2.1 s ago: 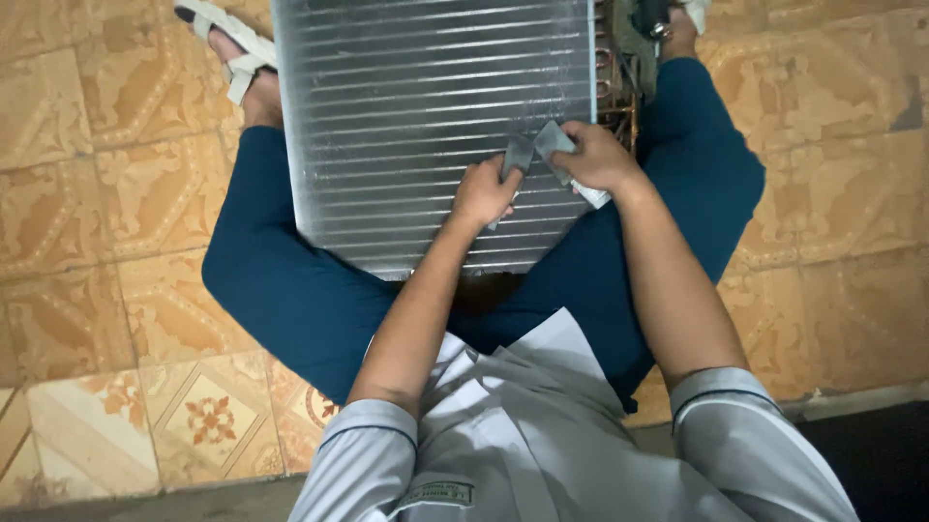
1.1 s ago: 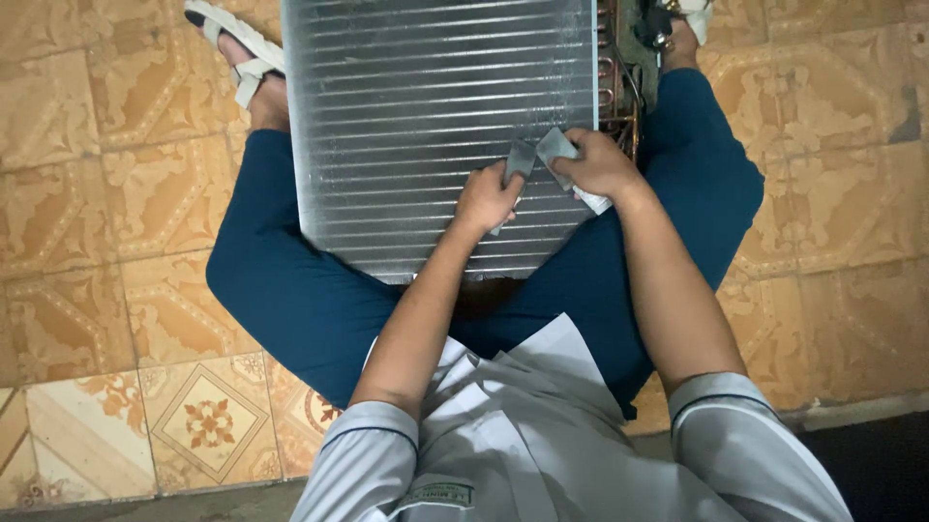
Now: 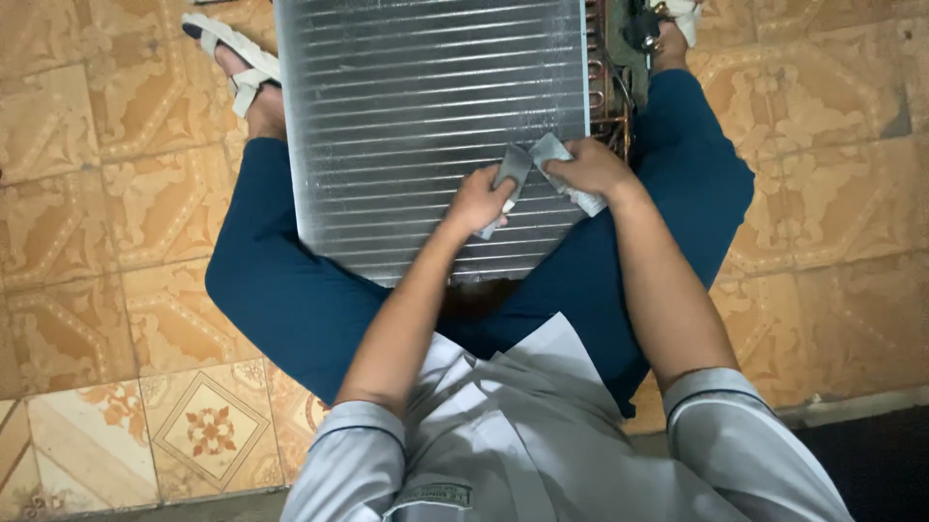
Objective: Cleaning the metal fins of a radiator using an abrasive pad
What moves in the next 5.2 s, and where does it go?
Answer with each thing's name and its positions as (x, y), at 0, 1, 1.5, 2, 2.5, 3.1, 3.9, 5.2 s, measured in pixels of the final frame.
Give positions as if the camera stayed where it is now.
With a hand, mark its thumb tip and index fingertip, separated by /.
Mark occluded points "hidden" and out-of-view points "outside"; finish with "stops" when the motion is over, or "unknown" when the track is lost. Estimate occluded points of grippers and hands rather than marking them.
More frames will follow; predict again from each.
gray rectangular abrasive pad: (507, 183) (452, 232) (452, 224) (439, 212) (440, 205) (434, 209) (448, 182) (454, 216)
left hand: (514, 187)/(514, 192) (467, 229)/(459, 233) (472, 236)/(457, 234) (456, 217)/(444, 217) (452, 205)/(445, 204) (443, 206)/(429, 216) (460, 191)/(453, 182) (443, 228)/(459, 208)

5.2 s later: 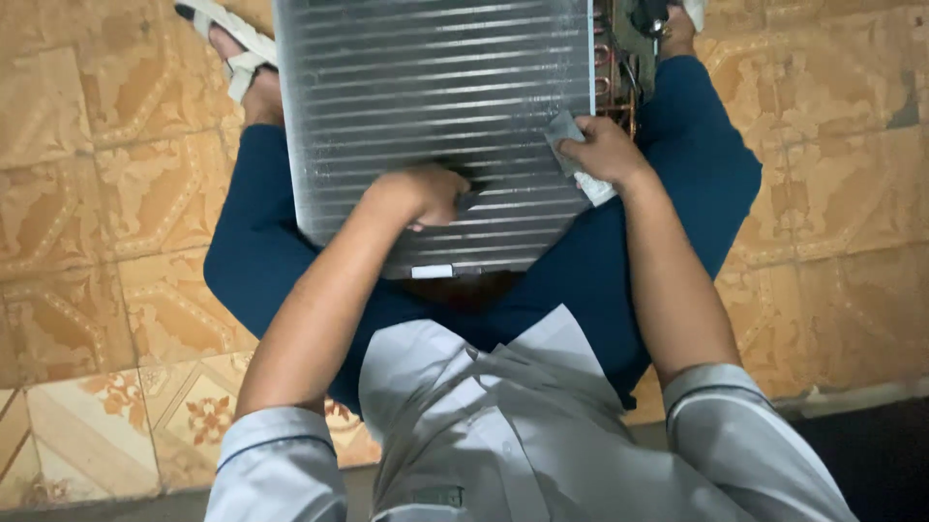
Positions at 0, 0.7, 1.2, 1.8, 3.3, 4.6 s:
gray rectangular abrasive pad: (453, 204) (455, 200) (480, 150) (511, 154) (478, 136) (500, 153)
gray abrasive pad with white printed backing: (578, 157) (580, 155) (578, 153) (572, 155) (566, 142) (568, 153)
left hand: (443, 216)/(459, 196) (439, 212)/(459, 210) (491, 153)/(484, 149) (519, 156)/(517, 157) (479, 136)/(478, 145) (499, 159)/(496, 137)
right hand: (558, 148)/(564, 150) (566, 145)/(567, 144) (559, 146)/(565, 144) (552, 150)/(560, 145) (558, 131)/(554, 122) (551, 146)/(547, 140)

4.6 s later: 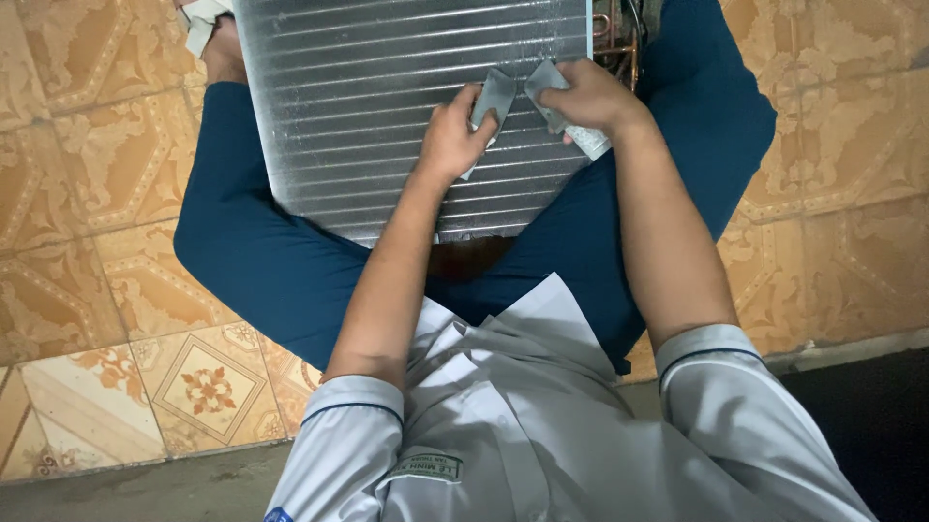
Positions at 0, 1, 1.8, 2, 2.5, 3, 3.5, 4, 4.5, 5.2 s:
gray rectangular abrasive pad: (489, 112) (492, 114) (503, 105) (505, 104) (491, 106) (465, 111) (464, 112) (462, 112) (464, 115) (494, 118)
left hand: (488, 118)/(484, 93) (491, 118)/(487, 93) (504, 110)/(507, 92) (501, 111)/(511, 97) (491, 106)/(492, 76) (464, 113)/(454, 94) (461, 112)/(452, 94) (460, 113)/(451, 95) (464, 116)/(456, 98) (499, 125)/(493, 105)

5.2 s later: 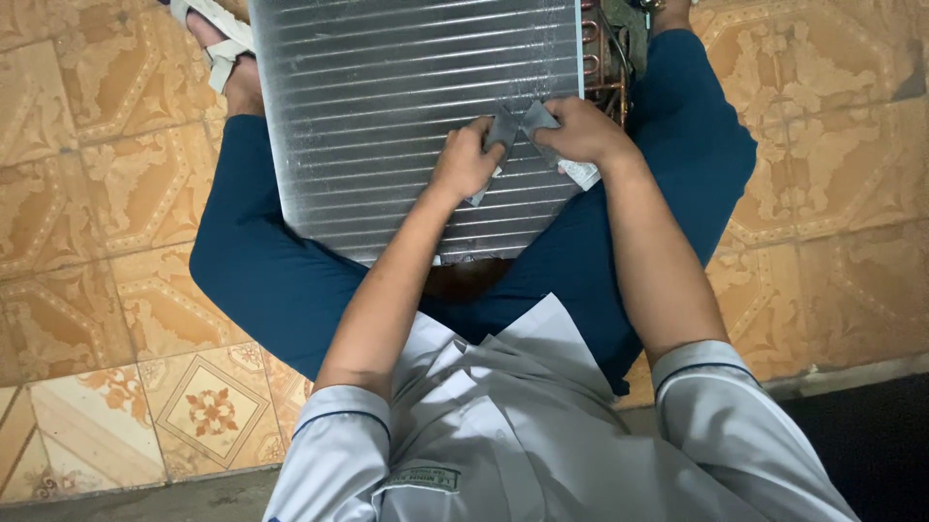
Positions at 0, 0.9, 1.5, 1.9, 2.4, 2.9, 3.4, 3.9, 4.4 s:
gray rectangular abrasive pad: (496, 145) (498, 146) (493, 140) (465, 135) (462, 133) (466, 137) (466, 140) (490, 138) (503, 127)
gray abrasive pad with white printed backing: (556, 142) (555, 145) (550, 139) (556, 136) (556, 129) (555, 124) (558, 113) stops
left hand: (501, 151)/(496, 133) (500, 151)/(497, 131) (493, 140)/(498, 119) (464, 137)/(456, 119) (462, 133)/(449, 119) (464, 138)/(457, 128) (464, 142)/(459, 129) (487, 140)/(483, 117) (503, 125)/(496, 107)
right hand: (531, 139)/(539, 133) (533, 138)/(538, 132) (530, 133)/(523, 125) (539, 128)/(544, 112) (541, 124)/(547, 110) (542, 119)/(544, 94) (547, 105)/(551, 92) (558, 111)/(559, 95) (560, 112)/(557, 89)

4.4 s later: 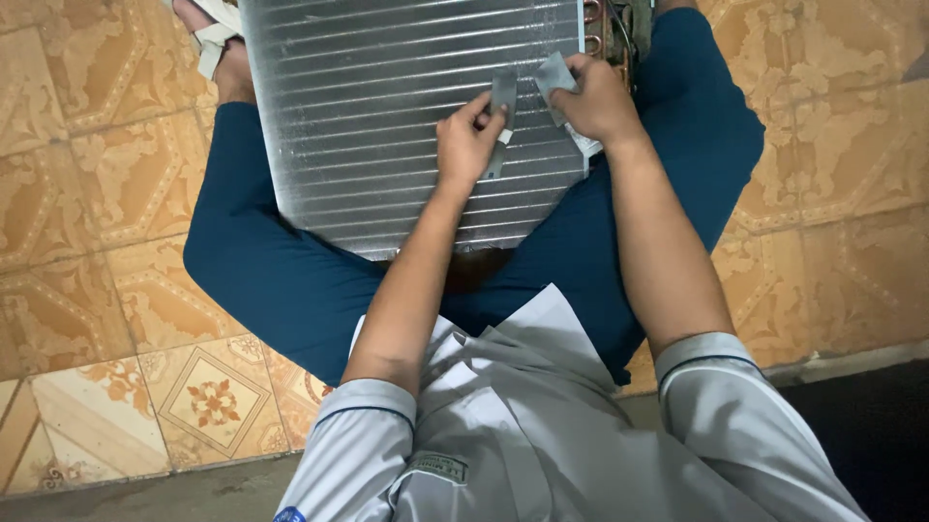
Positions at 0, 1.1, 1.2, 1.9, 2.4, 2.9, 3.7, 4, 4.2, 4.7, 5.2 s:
gray rectangular abrasive pad: (501, 115) (500, 119) (505, 125) (517, 133) (523, 131) (516, 129) (518, 130) (518, 130) (520, 129) (519, 132) (521, 120)
gray abrasive pad with white printed backing: (565, 101) (573, 114) (573, 116) (573, 128) stops
left hand: (501, 113)/(493, 94) (496, 113)/(498, 104) (500, 122)/(505, 112) (513, 128)/(514, 113) (516, 126)/(524, 112) (508, 125)/(519, 118) (512, 125)/(521, 113) (512, 126)/(519, 112) (512, 126)/(522, 117) (516, 119)/(527, 107) (518, 112)/(530, 96)
right hand: (559, 98)/(556, 75) (557, 103)/(561, 84) (559, 109)/(560, 90) (561, 121)/(560, 106) (559, 125)/(556, 112) (559, 122)/(557, 110) (560, 123)/(552, 107) stops

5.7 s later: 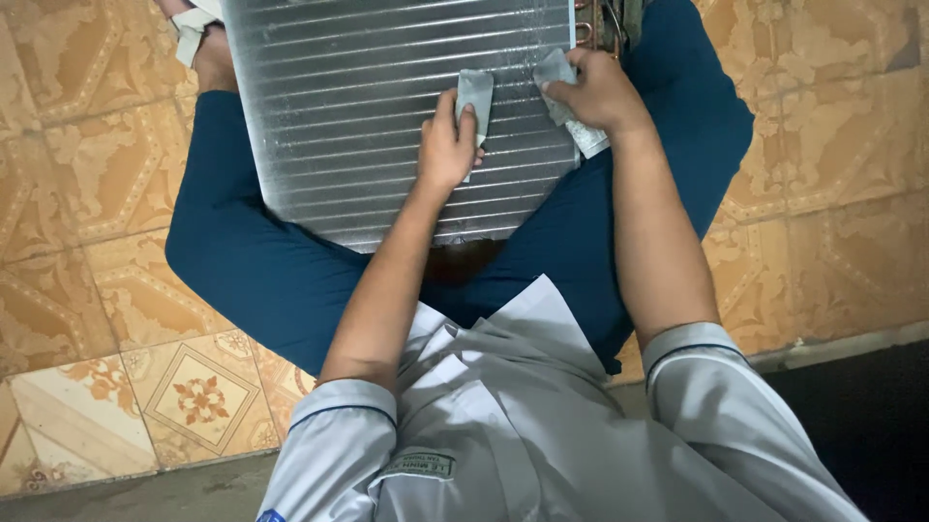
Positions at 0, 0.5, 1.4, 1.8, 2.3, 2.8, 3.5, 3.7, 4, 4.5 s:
gray rectangular abrasive pad: (473, 113) (475, 112) (512, 122) (515, 121) (513, 119) (516, 113) (490, 107) stops
left hand: (466, 112)/(466, 97) (468, 115)/(465, 99) (507, 115)/(511, 102) (509, 114)/(511, 96) (506, 112)/(511, 103) (510, 112)/(511, 96) (484, 102)/(480, 79) (484, 105)/(481, 89) (485, 108)/(478, 91) (492, 112)/(488, 96)
right hand: (551, 90)/(555, 72) (554, 91)/(558, 70) (556, 101)/(561, 93) (556, 103)/(556, 93) (554, 102)/(553, 92) (554, 108)/(550, 91) (569, 72)/(566, 59) (559, 77)/(557, 64) (558, 81)/(556, 66) (548, 89)/(556, 81)

